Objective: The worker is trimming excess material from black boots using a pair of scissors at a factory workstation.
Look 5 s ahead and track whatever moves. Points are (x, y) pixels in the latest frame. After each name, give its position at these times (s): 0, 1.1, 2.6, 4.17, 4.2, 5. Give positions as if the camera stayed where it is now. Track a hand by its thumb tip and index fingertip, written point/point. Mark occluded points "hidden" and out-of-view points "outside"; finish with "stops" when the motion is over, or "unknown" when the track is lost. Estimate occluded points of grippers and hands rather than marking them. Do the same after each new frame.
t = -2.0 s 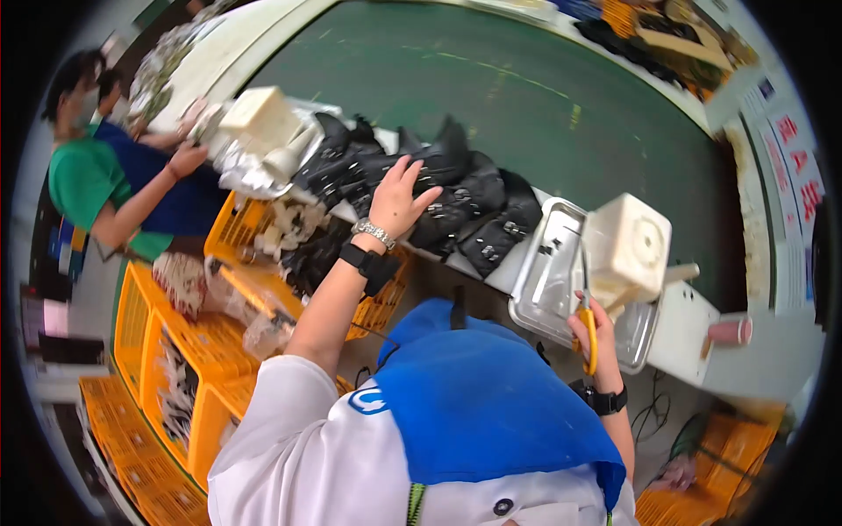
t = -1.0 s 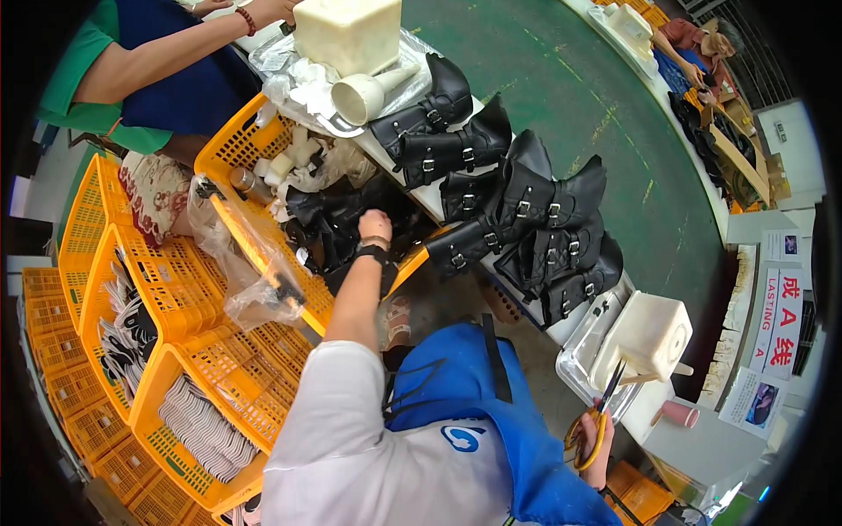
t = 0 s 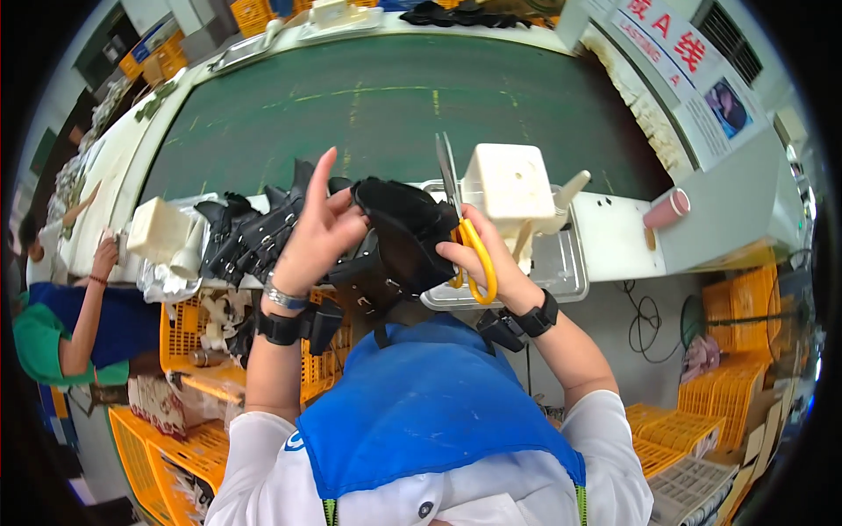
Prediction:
yellow-handled scissors: (462, 230) (507, 280) (503, 299) (488, 302) (488, 302) (516, 278)
black buckled boot upper: (399, 241) (395, 262) (405, 266) (405, 272) (405, 272) (221, 185)
left hand: (368, 221)/(344, 158) (387, 269)/(397, 251) (398, 274)/(410, 257) (399, 279)/(412, 262) (399, 279)/(412, 262) (224, 212)/(204, 193)
right hand: (437, 253)/(439, 220) (498, 295)/(492, 264) (494, 311)/(487, 280) (480, 316)/(478, 287) (480, 316)/(479, 287) (499, 287)/(500, 262)

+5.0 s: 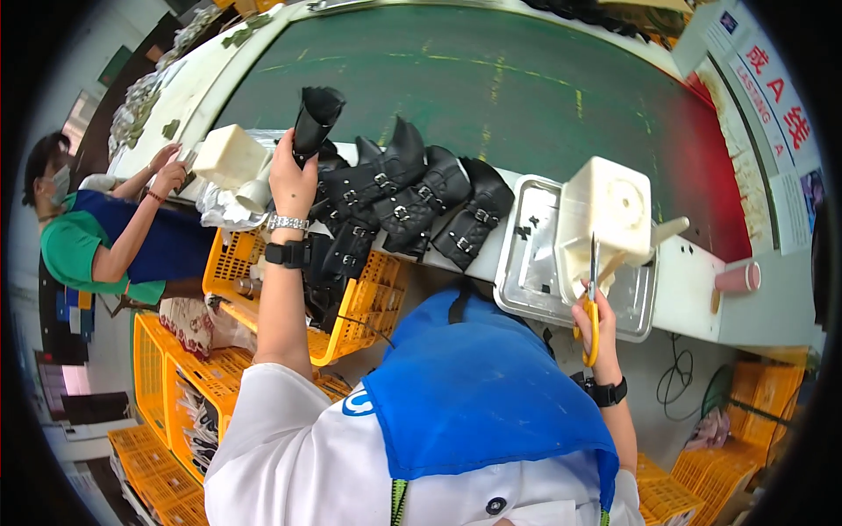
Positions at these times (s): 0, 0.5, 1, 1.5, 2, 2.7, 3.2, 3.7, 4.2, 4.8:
yellow-handled scissors: (591, 305) (576, 293) (554, 291) (554, 332) (481, 273) (564, 253) (585, 311) (568, 323) (562, 324) (558, 326)
black buckled boot upper: (314, 125) (305, 171) (313, 173) stops
black buckled boot upper: hidden hidden (324, 290) (319, 301) (247, 281) (520, 226) (483, 247) (490, 264) (494, 271) (490, 271)
left hand: (312, 153)/(293, 129) (312, 210)/(318, 188) (329, 301)/(324, 294) (312, 307)/(313, 307) (216, 283)/(222, 275) (480, 270)/(502, 206) (469, 243)/(475, 210) (484, 259)/(496, 233) (486, 263)/(497, 238) (486, 262)/(497, 240)
right hand: (573, 309)/(581, 283) (556, 301)/(563, 273) (538, 303)/(546, 277) (534, 339)/(548, 316) (456, 284)/(473, 250) (538, 242)/(551, 225) (570, 319)/(584, 288) (552, 340)/(561, 307) (546, 339)/(549, 310) (541, 339)/(539, 314)

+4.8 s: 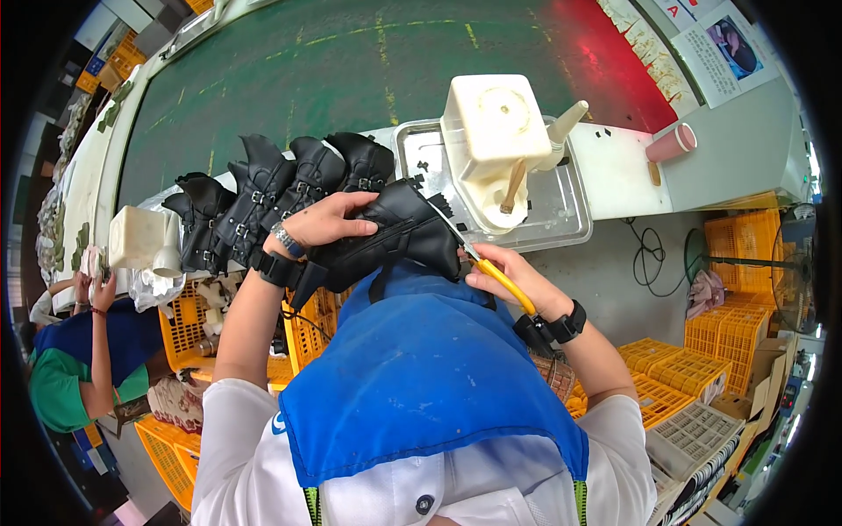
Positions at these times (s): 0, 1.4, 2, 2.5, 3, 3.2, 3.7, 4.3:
yellow-handled scissors: (480, 262) (488, 249) (497, 236) (480, 229) (456, 263) (459, 284) (411, 235) (423, 182)
black buckled boot upper: (388, 235) (384, 230) (186, 173) (223, 205) stops
black quilted buckled boot upper: hidden hidden hidden hidden (270, 313) (268, 306) (280, 280) (368, 135)
left hand: (377, 229)/(385, 202) (377, 225)/(385, 202) (193, 200)/(174, 190) (186, 247)/(167, 240) (298, 318)/(299, 317) (292, 315)/(292, 316) (166, 333)/(170, 336) (352, 169)/(357, 138)
right hand: (466, 281)/(456, 256) (476, 265)/(468, 246) (481, 245)/(479, 225) (464, 237)/(461, 219) (440, 283)/(445, 263) (440, 300)/(449, 277) (394, 253)/(396, 224) (386, 181)/(427, 124)

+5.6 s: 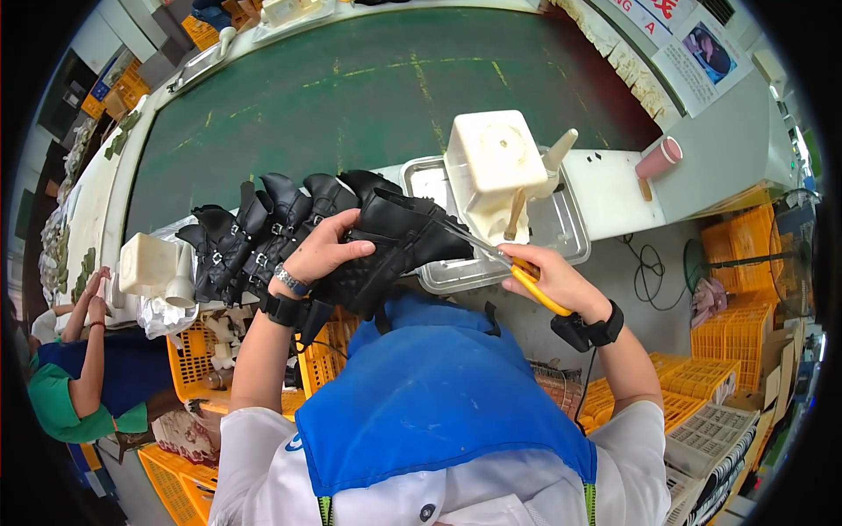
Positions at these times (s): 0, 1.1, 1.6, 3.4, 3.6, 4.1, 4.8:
yellow-handled scissors: (510, 264) (504, 292) (499, 289) (510, 264) (501, 272) (483, 264) (452, 295)
black quilted buckled boot upper: (392, 246) (410, 267) (411, 263) (147, 234) (168, 241) (194, 257) (194, 257)
left hand: (374, 248)/(379, 222) (392, 265)/(396, 240) (397, 259)/(401, 234) (161, 256)/(139, 252) (179, 260)/(161, 248) (183, 308)/(181, 304) (299, 348)/(295, 343)
right hand: (506, 286)/(500, 250) (494, 316)/(480, 294) (489, 310)/(476, 288) (497, 273)/(492, 255) (490, 280)/(485, 261) (470, 275)/(466, 257) (442, 310)/(447, 290)

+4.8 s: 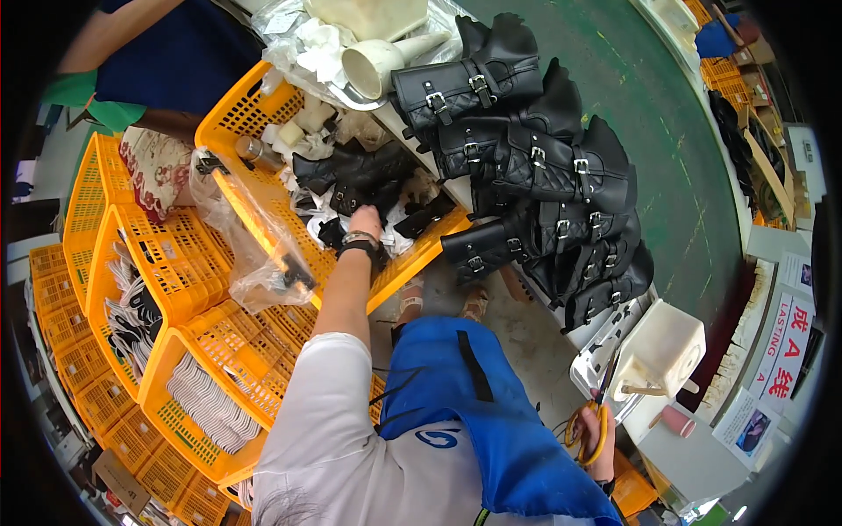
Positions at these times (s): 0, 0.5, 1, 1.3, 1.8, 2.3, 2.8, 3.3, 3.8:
yellow-handled scissors: (596, 408) (637, 386) (645, 393) (641, 392) (612, 424) (601, 420) (597, 421) stops
black quilted buckled boot upper: (364, 200) (411, 220) (575, 323) (604, 314) (567, 315) (556, 326) stops
left hand: (374, 221)/(374, 211) (402, 275)/(429, 257) (663, 357)/(674, 328) (621, 381)/(676, 336) (605, 374)/(628, 343) (593, 382)/(609, 354) (589, 384)/(604, 355) (582, 370)/(598, 347) (589, 373)/(602, 351)
right hand: (585, 410)/(590, 393) (624, 390)/(633, 361) (648, 387)/(650, 368) (643, 388)/(645, 372) (599, 433)/(613, 409) (588, 429)/(602, 404) (584, 432)/(594, 406) stops

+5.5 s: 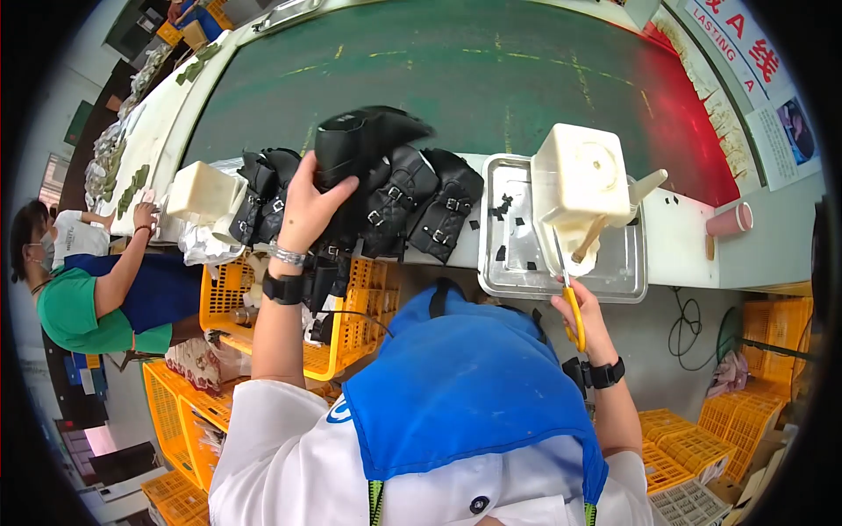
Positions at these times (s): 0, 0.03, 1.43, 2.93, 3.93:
yellow-handled scissors: (567, 289) (567, 287) (546, 306) (446, 196) (577, 255)
black quilted buckled boot upper: (355, 149) (349, 145) (327, 179) stops
black buckled boot upper: hidden hidden (339, 331) (389, 250) (442, 221)
left hand: (359, 185)/(341, 160) (351, 179)/(328, 152) (347, 321)/(344, 312) (380, 195)/(389, 194) (431, 203)/(443, 185)
right hand: (551, 300)/(556, 278) (550, 299)/(554, 276) (530, 315)/(536, 294) (427, 228)/(431, 178) (557, 271)/(571, 235)

